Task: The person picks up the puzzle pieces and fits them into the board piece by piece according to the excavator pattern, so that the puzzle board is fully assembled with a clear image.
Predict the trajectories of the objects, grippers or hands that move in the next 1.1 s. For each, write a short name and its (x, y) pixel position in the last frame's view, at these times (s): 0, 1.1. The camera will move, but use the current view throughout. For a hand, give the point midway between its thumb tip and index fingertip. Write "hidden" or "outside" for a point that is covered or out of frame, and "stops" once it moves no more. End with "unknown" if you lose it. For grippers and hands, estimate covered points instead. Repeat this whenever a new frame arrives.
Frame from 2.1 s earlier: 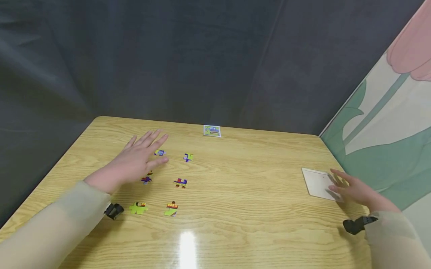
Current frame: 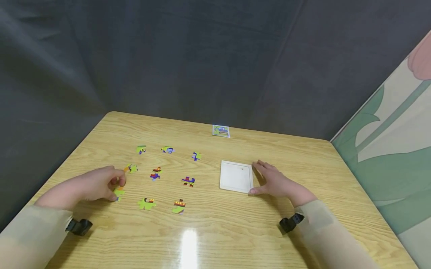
green puzzle piece with blue patch and orange tab: (119, 194) (153, 183)
left hand: (125, 194) (159, 177)

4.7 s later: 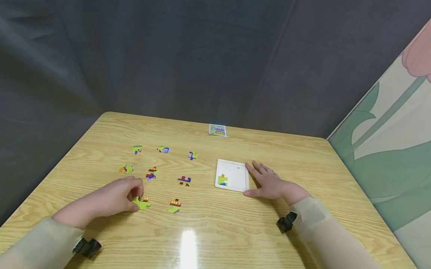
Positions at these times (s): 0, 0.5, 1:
green puzzle piece with black and orange track end: (142, 203) (152, 199) (188, 182)
left hand: (145, 204) (154, 194) (191, 177)

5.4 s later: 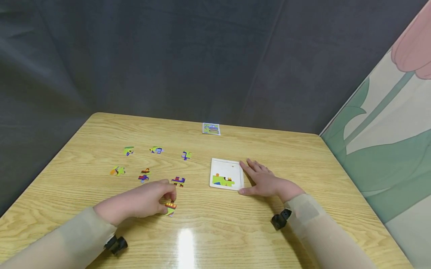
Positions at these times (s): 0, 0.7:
green puzzle piece with orange track stripe: (170, 208) (182, 203)
left hand: (176, 207) (189, 196)

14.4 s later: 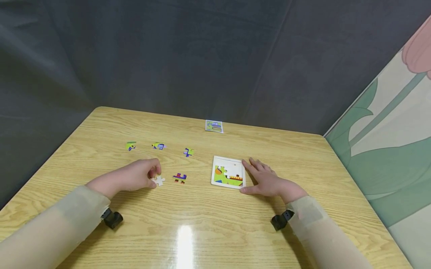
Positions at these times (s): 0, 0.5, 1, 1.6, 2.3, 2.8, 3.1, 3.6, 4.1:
red, blue and yellow puzzle piece: (158, 180) (158, 181) (173, 183) (183, 180) (206, 169) (218, 167) (226, 166) (230, 168) (230, 169)
left hand: (164, 181) (163, 182) (179, 184) (190, 183) (211, 170) (226, 163) (234, 162) (237, 164) (236, 167)

